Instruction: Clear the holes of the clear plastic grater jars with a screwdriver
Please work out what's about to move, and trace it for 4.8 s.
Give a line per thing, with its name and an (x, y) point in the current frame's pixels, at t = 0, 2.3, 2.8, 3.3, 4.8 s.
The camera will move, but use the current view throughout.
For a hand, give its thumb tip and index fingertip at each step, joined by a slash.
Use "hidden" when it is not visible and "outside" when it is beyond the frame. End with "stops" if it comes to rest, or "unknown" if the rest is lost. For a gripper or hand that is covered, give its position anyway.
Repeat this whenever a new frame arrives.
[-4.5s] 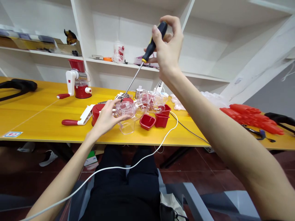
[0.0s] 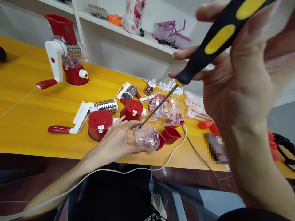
left hand: (148, 148)/(142, 124) (150, 147)/(143, 125) (150, 146)/(141, 121) (146, 153)/(143, 120) (139, 148)/(142, 121)

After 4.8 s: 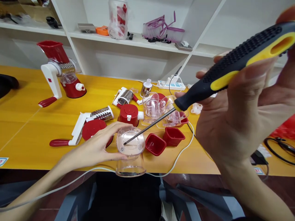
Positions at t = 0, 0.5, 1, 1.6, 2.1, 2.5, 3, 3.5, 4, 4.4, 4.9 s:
black and yellow screwdriver: (205, 88) hidden hidden (153, 82) (156, 80) (154, 77) (153, 76) (152, 75) (154, 74) (154, 80) (147, 80)
clear plastic grater jar: (130, 150) (134, 151) (137, 148) (139, 148) (140, 149) (139, 150) (141, 150) (141, 151) (141, 147) (140, 146) (136, 145)
left hand: (129, 157)/(132, 128) (131, 163)/(131, 128) (135, 158)/(129, 130) (136, 159)/(133, 128) (138, 160)/(140, 127) (139, 156)/(141, 125) (142, 158)/(143, 127) (137, 161)/(141, 125) (136, 154)/(139, 123) (136, 155)/(139, 124) (139, 156)/(139, 128)

